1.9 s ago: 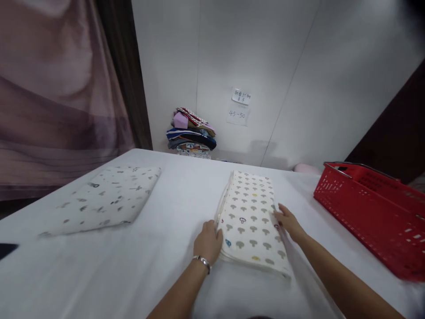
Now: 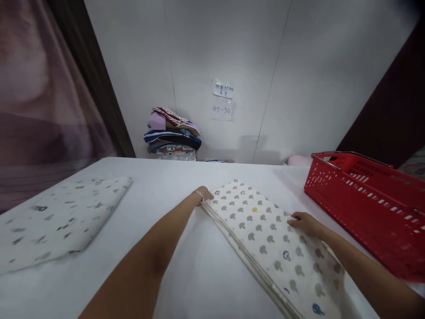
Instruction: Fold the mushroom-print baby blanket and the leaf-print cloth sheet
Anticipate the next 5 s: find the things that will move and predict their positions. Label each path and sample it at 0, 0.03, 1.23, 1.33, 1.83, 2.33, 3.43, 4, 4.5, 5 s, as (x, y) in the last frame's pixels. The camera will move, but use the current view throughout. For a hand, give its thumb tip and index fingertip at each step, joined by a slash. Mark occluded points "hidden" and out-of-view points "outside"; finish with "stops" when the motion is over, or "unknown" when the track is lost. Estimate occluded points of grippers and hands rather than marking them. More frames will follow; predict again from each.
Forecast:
mushroom-print baby blanket: (269, 237) (268, 238) (229, 233) (230, 232) (222, 233) (228, 241) (227, 242) (226, 241) (227, 245) (226, 238)
left hand: (214, 197)/(210, 196) (211, 199)/(207, 197) (180, 199)/(175, 197) (181, 199)/(175, 196) (152, 235)/(150, 236) (144, 281)/(144, 282) (147, 277)/(149, 280) (146, 265)/(155, 267) (152, 247)/(153, 248) (145, 263)/(145, 253)
right hand: (288, 221)/(288, 221) (286, 220)/(286, 220) (266, 202)/(269, 202) (264, 201)/(267, 201) (241, 230)/(237, 226) (172, 270)/(169, 271) (150, 268)/(155, 276) (147, 272)/(152, 275) (177, 270)/(170, 255) (201, 279)/(198, 270)

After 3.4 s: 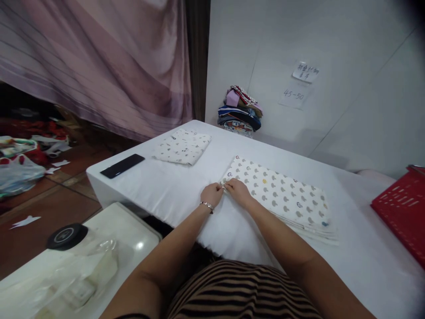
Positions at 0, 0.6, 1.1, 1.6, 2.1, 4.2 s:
mushroom-print baby blanket: (277, 194) (276, 193) (277, 195) (275, 193) (269, 186) (271, 189)
left hand: (222, 189)/(222, 192) (222, 183)/(225, 188) (228, 174)/(227, 177) (221, 183)/(219, 178) (223, 180)/(220, 178) unknown
right hand: (225, 185)/(226, 191) (226, 185)/(225, 189) (241, 193)/(238, 184) (253, 205)/(250, 202) (310, 230)/(306, 221) (332, 233)/(336, 220)

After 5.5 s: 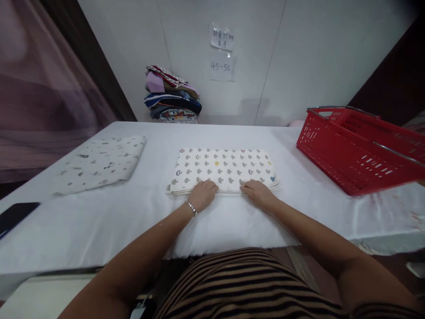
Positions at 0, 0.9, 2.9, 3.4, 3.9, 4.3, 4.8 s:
mushroom-print baby blanket: (224, 170) (226, 172) (215, 176) (211, 172) (211, 173) (218, 168) (223, 168)
left hand: (213, 191)/(216, 191) (171, 193)/(182, 186) (172, 199)/(185, 188) (173, 198)/(183, 187) (171, 196)/(179, 186) (171, 195)/(179, 186) (173, 191)/(177, 186)
right hand: (248, 191)/(241, 190) (275, 194)/(268, 187) (172, 143)/(176, 141) unknown

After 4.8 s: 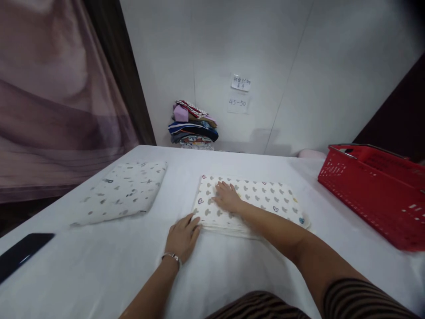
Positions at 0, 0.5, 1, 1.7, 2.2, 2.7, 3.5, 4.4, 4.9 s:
left hand: (197, 227)/(199, 220) (218, 202)/(212, 192) (216, 202)/(211, 191) (216, 202)/(211, 191) (218, 200)/(212, 190) (245, 223)/(242, 212) (250, 231)/(250, 224) (263, 226)/(261, 228) (264, 226)/(262, 231)
right hand: (213, 198)/(215, 187) (231, 193)/(231, 184) (253, 191)/(253, 182) (271, 189)/(272, 182) (303, 195)/(301, 193) (301, 210)/(305, 217) (308, 219)/(304, 213) (301, 234)/(294, 231) (301, 234)/(295, 231)

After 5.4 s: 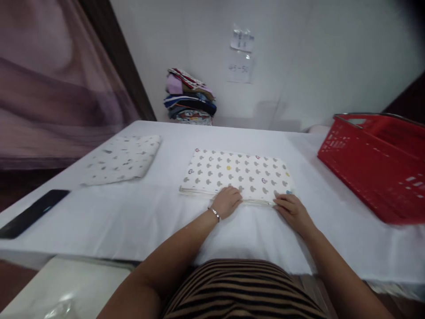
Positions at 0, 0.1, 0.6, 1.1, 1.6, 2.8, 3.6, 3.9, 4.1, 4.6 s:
left hand: (241, 201)/(241, 202) (240, 201)/(240, 201) (201, 198)/(204, 193) (181, 193)/(188, 188) (179, 188)/(179, 194) (183, 188)/(180, 193) (202, 190)/(204, 191) (200, 190)/(202, 192) (199, 193)/(202, 194) (200, 194)/(202, 194)
right hand: (277, 206)/(272, 201) (277, 207)/(273, 202) (277, 210)/(274, 202) (277, 210)/(273, 201) (277, 210)/(274, 201) (276, 209)/(273, 199) (232, 196)/(229, 197) (232, 196)/(230, 199) (232, 198)/(228, 199) (231, 201)/(227, 199)

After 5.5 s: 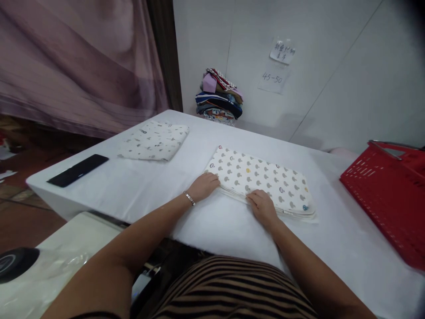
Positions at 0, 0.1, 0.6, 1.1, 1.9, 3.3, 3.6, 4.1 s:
mushroom-print baby blanket: (260, 181) (260, 181) (259, 181) (259, 181) (258, 179) (251, 175) (250, 176) (253, 178)
left hand: (218, 185)/(219, 185) (218, 186)/(218, 187) (216, 187)/(217, 185) (213, 185)/(216, 184) (200, 181)/(207, 179) (233, 193)/(234, 180) (233, 193)/(234, 180) (237, 169)/(233, 163)
right hand: (249, 198)/(245, 197) (248, 199)/(245, 198) (248, 199)/(244, 198) (247, 199)/(244, 198) (247, 200)/(243, 198) (291, 199)/(288, 190) (282, 189)/(288, 182) (277, 178)/(282, 171)

